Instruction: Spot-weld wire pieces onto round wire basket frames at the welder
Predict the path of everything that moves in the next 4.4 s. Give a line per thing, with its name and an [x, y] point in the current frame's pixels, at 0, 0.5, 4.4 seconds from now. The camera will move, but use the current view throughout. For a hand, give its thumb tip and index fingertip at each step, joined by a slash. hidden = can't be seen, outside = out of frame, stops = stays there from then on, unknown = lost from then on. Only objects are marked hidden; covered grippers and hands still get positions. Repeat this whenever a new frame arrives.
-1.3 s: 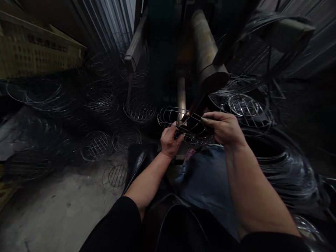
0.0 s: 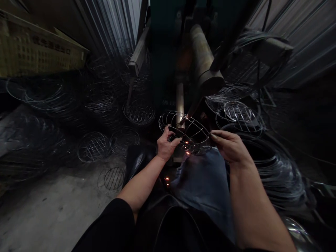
right hand: [210, 134]/[210, 130] [201, 122]/[202, 120] [204, 216]/[202, 206]

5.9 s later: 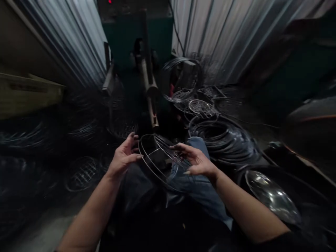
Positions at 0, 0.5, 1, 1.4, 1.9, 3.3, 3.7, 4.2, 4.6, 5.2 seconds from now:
round wire basket frame: [162, 160] [163, 138] [160, 137] [157, 132] [158, 137] [154, 127] [153, 126] [149, 128] stops
steel bowl of wire pieces: [272, 196] [272, 196] [272, 196] [272, 196] [272, 196] [261, 185] [270, 191] [262, 175] [197, 160] [159, 172]
left hand: [144, 156]/[137, 133] [146, 149]/[140, 136] [144, 143]/[136, 133] [143, 138]/[135, 133] [140, 136]/[136, 134] [142, 138]/[137, 132] [142, 138]/[136, 137] [138, 137]/[132, 135] [136, 135]/[129, 135] [136, 135]/[130, 133]
right hand: [186, 172]/[176, 144] [166, 163]/[157, 156] [164, 155]/[157, 148] [173, 133]/[175, 128] [174, 127]/[173, 126] [261, 179]/[263, 175] [265, 200]/[270, 207] [266, 197]/[271, 196] [213, 164]/[212, 156] [171, 158]/[169, 148]

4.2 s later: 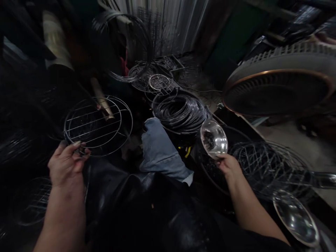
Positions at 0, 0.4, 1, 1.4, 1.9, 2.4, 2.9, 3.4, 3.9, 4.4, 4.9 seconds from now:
round wire basket frame: [98, 126] [100, 127] [101, 127] [103, 125] [102, 122] [98, 113] [97, 111] [98, 114] [96, 116] [97, 116] [94, 115]
steel bowl of wire pieces: [214, 139] [158, 147] [126, 173] [123, 165] stops
short wire piece: hidden hidden hidden hidden hidden hidden hidden hidden [133, 154] [131, 161] [147, 142]
left hand: [84, 143]/[73, 143] [79, 142]/[69, 144] [80, 142]/[72, 140] [81, 142]/[72, 139] [81, 139]/[73, 137] [80, 127]/[67, 124] [79, 128]/[66, 126] [80, 132]/[69, 129] [78, 133]/[68, 130] [79, 133]/[69, 130] [77, 131]/[68, 130]
right hand: [217, 156]/[220, 153] [176, 144]/[174, 137] [137, 151]/[134, 140] [132, 138]/[132, 128] [134, 137]/[134, 126] unknown

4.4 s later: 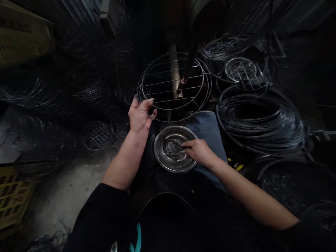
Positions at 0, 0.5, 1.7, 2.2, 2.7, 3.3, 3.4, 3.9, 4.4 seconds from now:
round wire basket frame: [174, 86] [172, 84] [165, 76] [165, 74] [166, 75] [167, 72] [168, 72] [167, 74] [168, 76]
short wire piece: [180, 146] [208, 136] [179, 97] [178, 95] [180, 93] [180, 88] [180, 87] [180, 89] [172, 93]
left hand: [153, 99]/[141, 92] [152, 96]/[142, 92] [149, 84]/[137, 80] [149, 84]/[137, 79] [148, 80]/[133, 74] [151, 77]/[134, 72] [151, 76]/[135, 72] [151, 77]/[141, 74] [148, 76]/[141, 73]
right hand: [185, 149]/[179, 145] [205, 135]/[210, 134] [179, 101]/[179, 100] [178, 101]/[176, 100] [180, 96]/[181, 95] [182, 90]/[183, 90] [181, 89]/[183, 89] [182, 89]/[183, 90] [172, 94]/[171, 93]

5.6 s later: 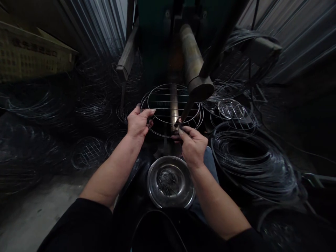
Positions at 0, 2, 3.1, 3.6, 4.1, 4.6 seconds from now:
round wire basket frame: [172, 111] [164, 118] [166, 113] [169, 114] [167, 112] [170, 110]
short wire piece: hidden [200, 171] [177, 130] [177, 135] [180, 130] [180, 126]
left hand: [156, 109]/[148, 106] [145, 115]/[136, 114] [151, 115]/[140, 107] [152, 116]/[142, 110] [151, 114]/[141, 106] [151, 111]/[139, 105]
right hand: [179, 128]/[179, 127] [199, 171]/[199, 164] [176, 135]/[177, 131] [177, 138]/[176, 135] [180, 134]/[180, 133] [180, 129]/[181, 129]

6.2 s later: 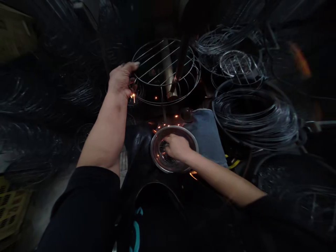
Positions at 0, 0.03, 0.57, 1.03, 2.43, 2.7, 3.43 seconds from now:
round wire basket frame: [166, 72] [165, 72] [160, 74] [159, 75] [156, 72] [157, 71] [159, 72]
short wire piece: hidden hidden hidden [174, 144] [174, 94] [174, 92] [173, 89]
left hand: [136, 62]/[129, 65] [137, 61]/[129, 64] [134, 71]/[127, 73] [135, 76]/[124, 73] [137, 79]/[122, 71] [137, 78]/[123, 71] [138, 76]/[124, 70]
right hand: [167, 143]/[164, 139] [166, 148]/[165, 143] [171, 150]/[167, 148] [176, 146]/[174, 143] [174, 97]/[173, 96] [174, 96]/[174, 95] [174, 92]/[174, 91]

